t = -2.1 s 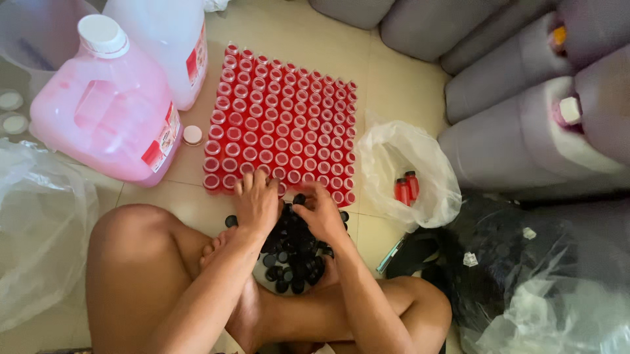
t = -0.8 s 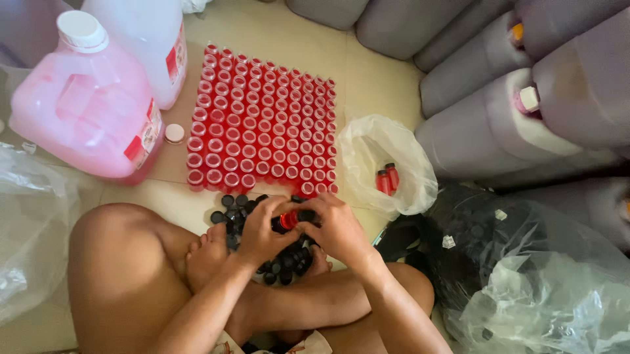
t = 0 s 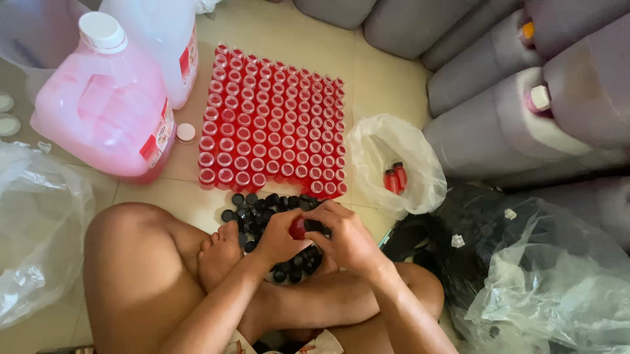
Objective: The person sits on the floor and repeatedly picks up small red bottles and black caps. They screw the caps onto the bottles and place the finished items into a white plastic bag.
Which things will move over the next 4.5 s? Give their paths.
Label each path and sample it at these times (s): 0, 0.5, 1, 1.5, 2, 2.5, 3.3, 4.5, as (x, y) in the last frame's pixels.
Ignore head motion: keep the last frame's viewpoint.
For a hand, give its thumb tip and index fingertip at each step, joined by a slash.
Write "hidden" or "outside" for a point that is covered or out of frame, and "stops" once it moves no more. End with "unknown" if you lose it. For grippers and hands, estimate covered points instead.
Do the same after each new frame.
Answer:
small red bottle: (297, 229) (300, 236) (304, 251) (303, 233) (305, 250) (304, 248) (295, 235) (300, 219)
black bottle cap: (313, 225) (314, 231) (320, 245) (322, 226) hidden hidden hidden (303, 204)
left hand: (311, 235)/(306, 230) (311, 247)/(312, 241) (318, 275)/(312, 269) (321, 248)/(318, 229) (318, 276)/(310, 267) (317, 265)/(304, 263) (306, 240)/(297, 244) (302, 229)/(304, 213)
right hand: (308, 234)/(303, 217) (306, 240)/(310, 224) (310, 257)/(310, 244) (306, 228)/(320, 221) (306, 251)/(324, 237) (303, 234)/(318, 236) (300, 218)/(310, 230) (307, 227)/(310, 218)

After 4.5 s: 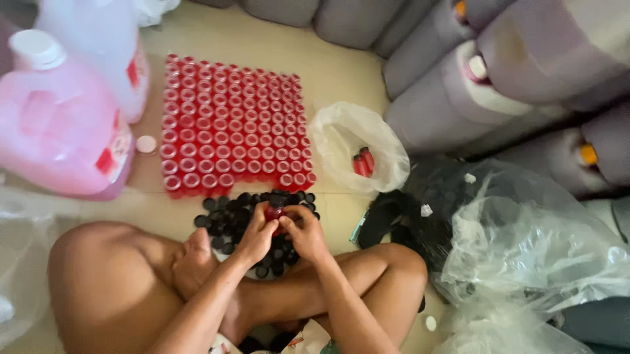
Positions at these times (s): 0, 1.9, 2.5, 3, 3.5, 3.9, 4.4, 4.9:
small red bottle: (275, 213) (155, 156) (364, 160) stops
small red bottle: (226, 182) (226, 182) (226, 182) (226, 182) (226, 182) (226, 182) (226, 182) (201, 182)
black bottle cap: (278, 200) hidden (357, 152) stops
black bottle cap: hidden hidden hidden hidden (266, 222) (269, 208) (245, 186) (223, 180)
left hand: (276, 221)/(277, 206) (171, 190)/(174, 189) (254, 204)/(253, 192) (262, 229)/(260, 213) (262, 232)/(259, 218) (264, 219)/(265, 203) (210, 196)/(201, 178) (214, 199)/(207, 183)
right hand: (280, 218)/(283, 210) (193, 171)/(187, 155) (305, 196)/(304, 187) (279, 224)/(279, 208) (269, 233)/(266, 216) (267, 219)/(269, 199) (246, 196)/(241, 178) (223, 190)/(218, 173)

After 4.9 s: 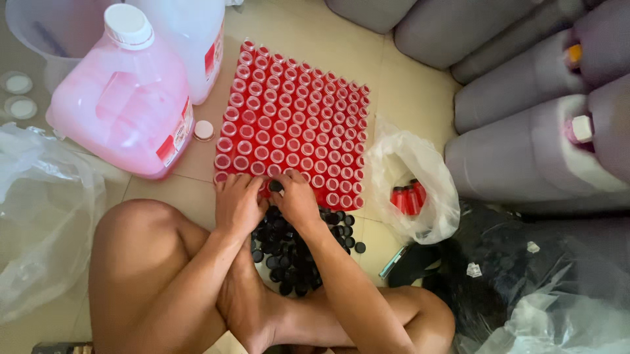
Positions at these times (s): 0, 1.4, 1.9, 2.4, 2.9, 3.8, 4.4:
small red bottle: (258, 185) (305, 224) (313, 243) (305, 236) (309, 230) (317, 219) (409, 200)
black bottle cap: (276, 185) (318, 218) (322, 242) hidden hidden (322, 207) (413, 190)
left hand: (264, 202)/(261, 185) (310, 227)/(310, 223) (324, 261)/(324, 258) (315, 251)/(318, 243) (313, 226)/(305, 225) (316, 228)/(323, 211) (408, 208)/(408, 187)
right hand: (274, 195)/(273, 176) (301, 221)/(331, 229) (308, 258)/(326, 231) (294, 225)/(312, 224) (307, 204)/(318, 213) (323, 235)/(331, 217) (417, 206)/(418, 196)

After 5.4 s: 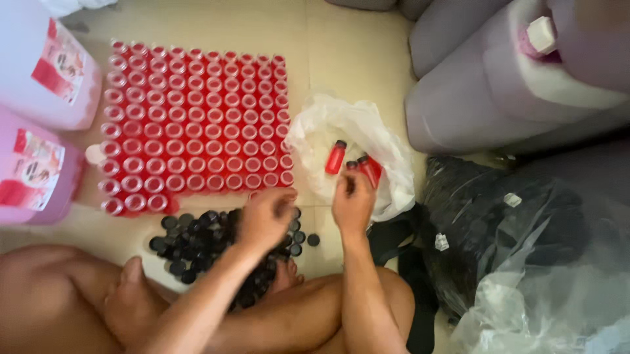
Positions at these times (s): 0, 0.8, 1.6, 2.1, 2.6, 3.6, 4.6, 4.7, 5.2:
small red bottle: (256, 198) (256, 198) (256, 198) (255, 202) (263, 219) (264, 228) (286, 252) (291, 253) (281, 239)
black bottle cap: hidden hidden (280, 214) (279, 219) (273, 216) (280, 223) (268, 253) (269, 260) hidden
left hand: (290, 207)/(295, 194) (258, 219)/(250, 204) (265, 208)/(255, 193) (259, 211)/(251, 194) (272, 225)/(269, 206) (283, 234)/(280, 212) (299, 273)/(301, 260) (301, 280)/(302, 267) (293, 251)/(287, 246)
right hand: (343, 176)/(342, 173) (284, 231)/(285, 212) (281, 232)/(278, 223) (280, 224)/(274, 215) (265, 226)/(276, 222) (273, 232)/(283, 217) (251, 268)/(285, 247) (255, 277)/(280, 253) (260, 230)/(276, 234)

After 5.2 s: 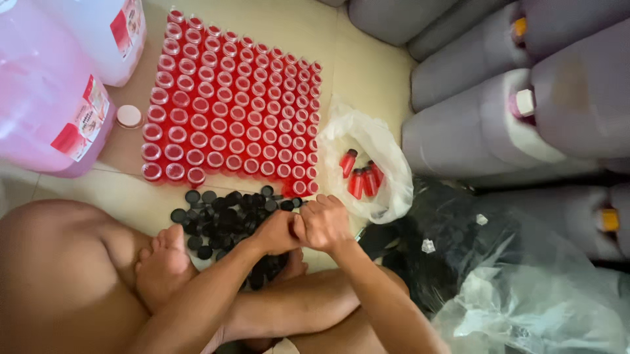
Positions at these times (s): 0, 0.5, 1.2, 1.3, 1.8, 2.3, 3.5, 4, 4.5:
small red bottle: (294, 228) (291, 222) (286, 212) (289, 209) (343, 186) (355, 178) (347, 181) stops
black bottle cap: hidden hidden (291, 199) (296, 195) (347, 173) (360, 168) (347, 171) stops
black bottle cap: hidden hidden hidden hidden hidden hidden hidden (294, 216) (320, 200)
left hand: (307, 240)/(299, 235) (299, 234)/(293, 228) (295, 225)/(291, 205) (289, 219)/(291, 205) (349, 197)/(343, 178) (354, 187)/(349, 172) (273, 216)/(273, 203) (276, 221)/(271, 209) (293, 201)/(284, 183)
right hand: (296, 215)/(307, 220) (297, 213)/(306, 225) (301, 211)/(300, 210) (294, 217)/(297, 207) (353, 190)/(350, 181) (360, 185)/(361, 178) (284, 231)/(286, 216) (290, 225)/(288, 212) (317, 209)/(319, 191)

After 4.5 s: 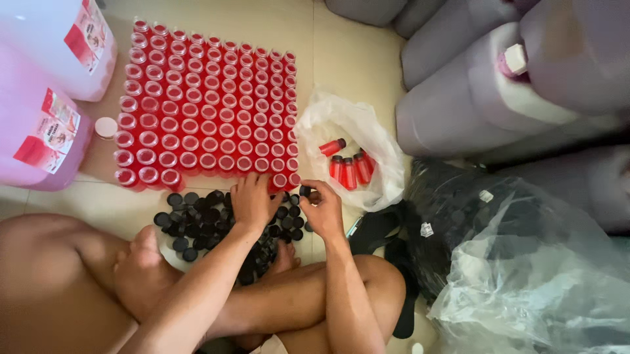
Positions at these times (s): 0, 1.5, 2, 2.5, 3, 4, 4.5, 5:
small red bottle: (279, 182) (267, 225) (266, 227) (269, 240) (275, 242) (273, 231) (275, 235) (268, 230)
black bottle cap: (305, 191) (264, 225) (254, 224) (257, 236) (262, 240) hidden hidden hidden
left hand: (280, 195)/(269, 178) (274, 239)/(280, 213) (276, 236)/(276, 231) (276, 262)/(273, 255) (280, 264)/(272, 257) (281, 247)/(275, 249) (286, 246)/(281, 245) (278, 241)/(272, 238)
right hand: (303, 200)/(302, 182) (266, 233)/(257, 219) (252, 237)/(251, 219) (250, 250)/(255, 231) (250, 250)/(275, 237) (263, 214)/(280, 223) (278, 218)/(288, 232) (274, 215)/(285, 228)

